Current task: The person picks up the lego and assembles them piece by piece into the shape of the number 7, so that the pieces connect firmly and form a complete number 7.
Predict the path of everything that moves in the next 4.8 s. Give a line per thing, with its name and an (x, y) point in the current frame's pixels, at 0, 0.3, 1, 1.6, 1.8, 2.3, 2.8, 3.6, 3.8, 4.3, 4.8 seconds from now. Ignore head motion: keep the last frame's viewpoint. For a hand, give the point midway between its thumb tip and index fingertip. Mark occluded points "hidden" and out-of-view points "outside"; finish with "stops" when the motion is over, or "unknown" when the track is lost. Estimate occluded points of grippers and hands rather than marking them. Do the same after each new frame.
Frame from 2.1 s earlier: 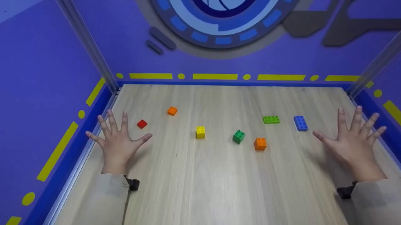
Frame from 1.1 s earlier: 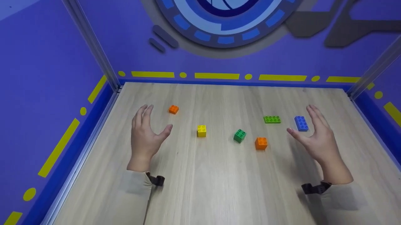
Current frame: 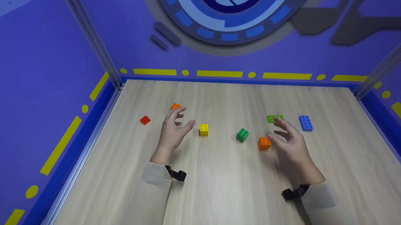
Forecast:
tall orange square brick: (264, 143) (264, 143) (263, 143) (252, 149) (248, 151) (246, 153) (246, 152) (246, 152) (245, 153) (244, 155) (242, 158)
yellow square brick: (204, 129) (204, 129) (204, 129) (203, 129) (205, 129) (213, 130) (222, 133) (235, 135) (239, 134) (244, 143) (245, 149)
left hand: (193, 116) (194, 120) (204, 130) (203, 129) (204, 129) (213, 131) (222, 134) (234, 136) (238, 136) (244, 145) (245, 151)
right hand: (272, 129) (271, 132) (264, 144) (254, 149) (250, 151) (248, 154) (249, 153) (248, 153) (248, 153) (245, 155) (244, 156)

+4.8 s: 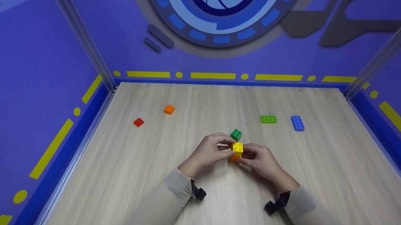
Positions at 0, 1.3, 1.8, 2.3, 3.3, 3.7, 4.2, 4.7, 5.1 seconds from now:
left hand: (238, 151) (242, 152) (242, 152) (239, 148) (237, 133) (237, 135) (235, 132) (239, 135) (240, 142)

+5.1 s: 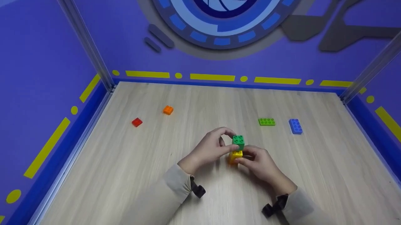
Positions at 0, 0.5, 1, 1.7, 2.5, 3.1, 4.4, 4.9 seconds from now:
tall orange square brick: (232, 162) (233, 162) (232, 162) (233, 163) (233, 163) (221, 152) (217, 150) (218, 150)
yellow square brick: (236, 155) (236, 157) (235, 157) (236, 158) (229, 153) (223, 149) (219, 146) (219, 146)
dark green square brick: (238, 142) (238, 145) (239, 145) (239, 147) (239, 148) (226, 138) (220, 134) (220, 134)
left hand: (239, 144) (240, 147) (241, 147) (244, 148) (242, 151) (228, 144) (225, 135) (224, 137)
right hand: (236, 157) (236, 157) (236, 157) (236, 157) (236, 157) (259, 139) (275, 122) (272, 126)

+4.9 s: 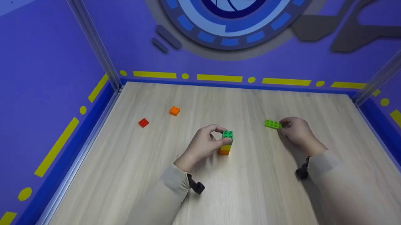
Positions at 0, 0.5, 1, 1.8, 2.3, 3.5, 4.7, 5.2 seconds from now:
lime green flat brick: (273, 124) (269, 121) (261, 121) (243, 123) (234, 129) (224, 132) stops
right hand: (280, 128) (276, 126) (268, 126) (249, 129) (240, 134) (231, 136) stops

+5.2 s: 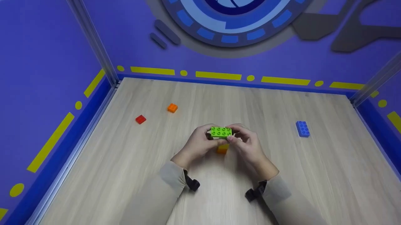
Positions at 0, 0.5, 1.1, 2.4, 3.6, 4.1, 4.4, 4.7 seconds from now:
small red flat brick: (140, 119) (140, 119) (140, 119) (142, 119) (163, 118) (181, 115) (191, 115) (198, 120)
left hand: (229, 139) (228, 139) (186, 123) (143, 122) (166, 122) (184, 119) (194, 120) (201, 125)

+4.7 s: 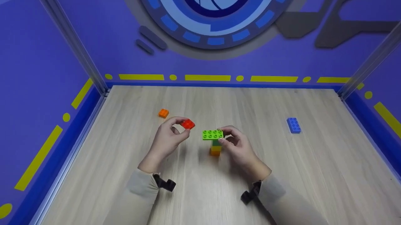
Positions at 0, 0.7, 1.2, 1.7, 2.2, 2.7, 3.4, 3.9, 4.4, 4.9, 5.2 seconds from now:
small red flat brick: (188, 124) (196, 130) (197, 133) stops
left hand: (192, 129) (199, 134) (202, 136) (205, 137) stops
right hand: (220, 137) (220, 137) (220, 137) (220, 137) (220, 137) (220, 136) (220, 137) (247, 118) (304, 113) (300, 123) (298, 129)

